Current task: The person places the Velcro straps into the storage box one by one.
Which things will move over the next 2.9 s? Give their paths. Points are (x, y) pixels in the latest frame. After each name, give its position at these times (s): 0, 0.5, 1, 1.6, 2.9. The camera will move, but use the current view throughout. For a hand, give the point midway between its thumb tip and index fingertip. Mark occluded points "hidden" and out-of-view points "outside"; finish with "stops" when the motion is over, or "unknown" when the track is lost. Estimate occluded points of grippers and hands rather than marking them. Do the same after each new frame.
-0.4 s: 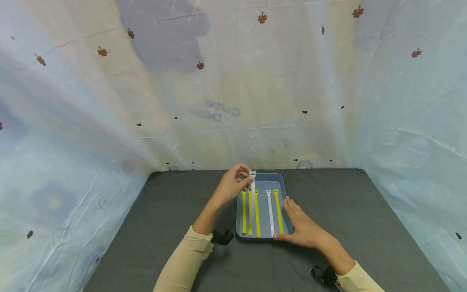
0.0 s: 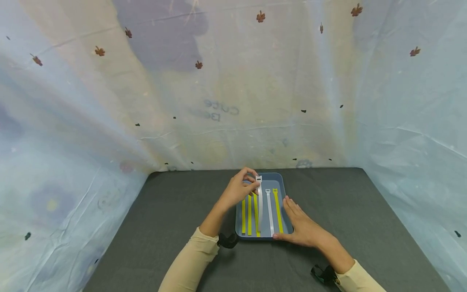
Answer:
white Velcro strap: (260, 204) (264, 207) (264, 207) (263, 209) (263, 213)
left hand: (257, 181) (260, 182) (259, 183) (259, 187) (258, 191)

